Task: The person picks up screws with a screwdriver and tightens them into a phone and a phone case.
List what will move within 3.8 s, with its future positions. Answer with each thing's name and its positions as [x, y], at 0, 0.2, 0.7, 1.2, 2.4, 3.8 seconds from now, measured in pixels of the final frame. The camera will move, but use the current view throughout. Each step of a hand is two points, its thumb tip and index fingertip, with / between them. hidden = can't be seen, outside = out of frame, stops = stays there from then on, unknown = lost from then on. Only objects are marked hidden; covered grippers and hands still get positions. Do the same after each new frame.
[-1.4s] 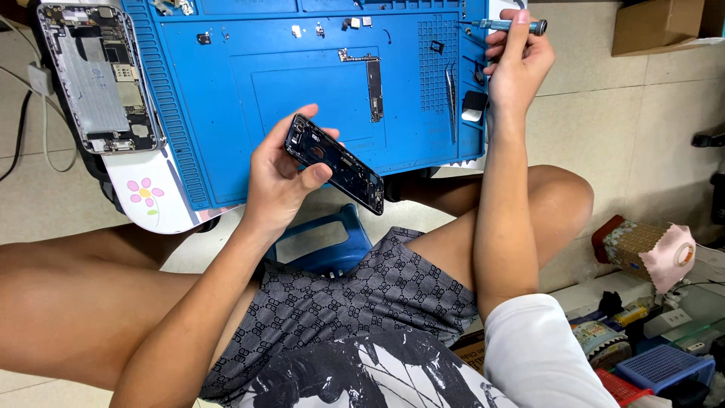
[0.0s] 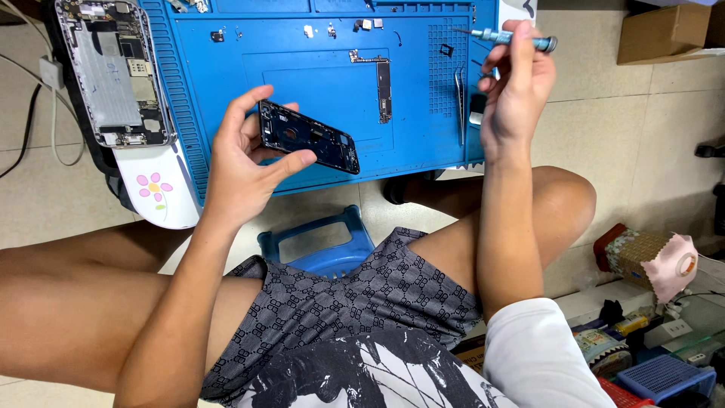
black phone housing: [309, 137] [302, 147] [301, 156] [302, 151] [294, 152] [294, 152]
light blue precision screwdriver: [507, 39] [457, 75] [373, 122] [355, 142] [350, 166] [361, 180]
left hand: [312, 154]/[274, 93] [305, 170]/[262, 94] [289, 183]/[258, 111] [311, 179]/[267, 123] [297, 165]/[299, 163] [316, 195]/[301, 155]
right hand: [524, 30]/[504, 30] [467, 66]/[453, 63] [373, 122]/[371, 111] [353, 146]/[358, 133] [350, 166]/[353, 157] [352, 181]/[354, 170]

